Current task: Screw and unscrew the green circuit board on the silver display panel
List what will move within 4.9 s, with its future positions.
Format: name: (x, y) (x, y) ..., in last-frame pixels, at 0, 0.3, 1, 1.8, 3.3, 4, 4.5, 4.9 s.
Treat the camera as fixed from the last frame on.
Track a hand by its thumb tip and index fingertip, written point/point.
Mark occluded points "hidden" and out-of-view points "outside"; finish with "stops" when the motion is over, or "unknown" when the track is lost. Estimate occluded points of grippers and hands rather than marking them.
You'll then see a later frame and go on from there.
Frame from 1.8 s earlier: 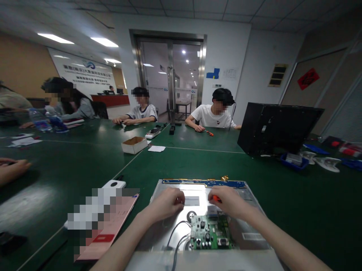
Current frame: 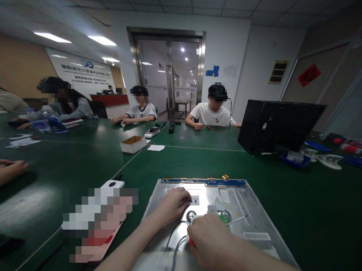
orange and black screwdriver: (212, 232) (211, 232) (208, 220) (212, 205) (210, 231) (211, 227) (209, 226) (211, 218)
green circuit board: (212, 230) (212, 231) (211, 232) (207, 210) (204, 233) (205, 232) (205, 233) (209, 233)
right hand: (192, 249)/(197, 244) (193, 248)/(194, 244) (201, 239)/(197, 218) (212, 207)/(208, 206) (210, 256)/(201, 222) (212, 253)/(204, 221) (208, 252)/(202, 222) (212, 247)/(203, 214)

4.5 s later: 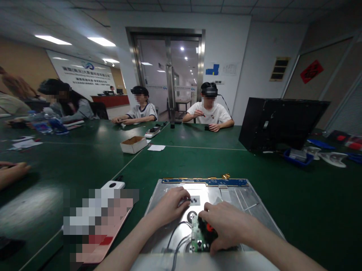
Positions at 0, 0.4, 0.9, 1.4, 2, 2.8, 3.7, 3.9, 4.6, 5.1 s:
orange and black screwdriver: (210, 227) (212, 218) (227, 203) (238, 181) (220, 187) (219, 189) (209, 179) (198, 176) (202, 182) (198, 188)
left hand: (188, 202)/(190, 202) (188, 202)/(190, 203) (188, 202)/(190, 203) (187, 203)/(191, 204) (190, 209)/(191, 211) (190, 218)/(194, 218) stops
right hand: (209, 253)/(203, 223) (213, 248)/(204, 214) (228, 226)/(222, 206) (219, 175)/(216, 177) (221, 170)/(215, 183) (221, 172)/(215, 183) (215, 160)/(212, 174) (201, 167)/(200, 175) (194, 188)/(195, 169) (193, 197)/(194, 184)

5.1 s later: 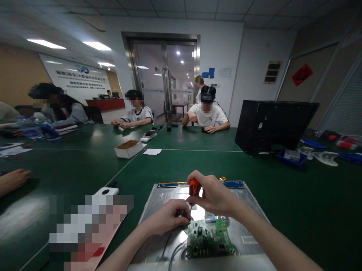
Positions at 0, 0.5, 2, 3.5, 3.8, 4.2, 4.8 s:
right hand: (188, 202)/(189, 188) (187, 204)/(185, 189) (194, 204)/(183, 193) (194, 204)/(184, 193) (189, 206)/(188, 196) (196, 205)/(185, 193) (189, 204)/(188, 197)

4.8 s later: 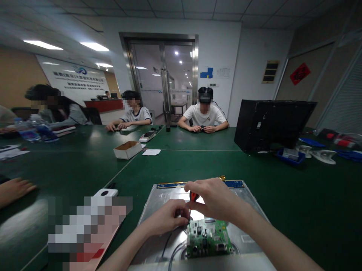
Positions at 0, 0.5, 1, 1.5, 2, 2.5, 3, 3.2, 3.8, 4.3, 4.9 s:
right hand: (188, 204)/(187, 197) (195, 205)/(186, 194) (192, 206)/(189, 197) (190, 205)/(185, 197) (195, 207)/(185, 198) (188, 205)/(190, 200) (188, 205)/(188, 199) (187, 203)/(190, 199) (185, 207)/(192, 202) (189, 206)/(185, 196) (194, 205)/(186, 195)

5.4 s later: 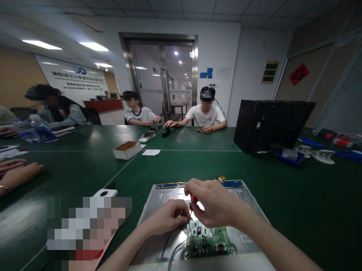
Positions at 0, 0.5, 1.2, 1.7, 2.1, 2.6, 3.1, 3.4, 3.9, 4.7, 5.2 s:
right hand: (194, 206)/(186, 198) (190, 209)/(189, 203) (194, 211)/(186, 203) (191, 209)/(186, 200) (186, 208)/(189, 201) (193, 208)/(186, 203) (195, 210)/(188, 203) (190, 205)/(188, 200) (194, 211)/(185, 203) (189, 208)/(186, 201) (194, 215)/(188, 208)

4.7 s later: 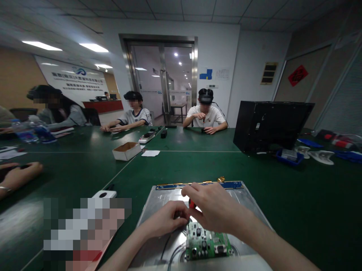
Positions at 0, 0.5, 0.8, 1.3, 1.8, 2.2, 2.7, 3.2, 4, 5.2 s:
right hand: (189, 209)/(186, 202) (194, 216)/(187, 209) (186, 210)/(189, 203) (190, 209)/(187, 203) (193, 212)/(186, 205) (185, 208)/(190, 203) (186, 206)/(186, 204) (183, 205)/(190, 205) (191, 207)/(186, 200) (185, 205)/(186, 200)

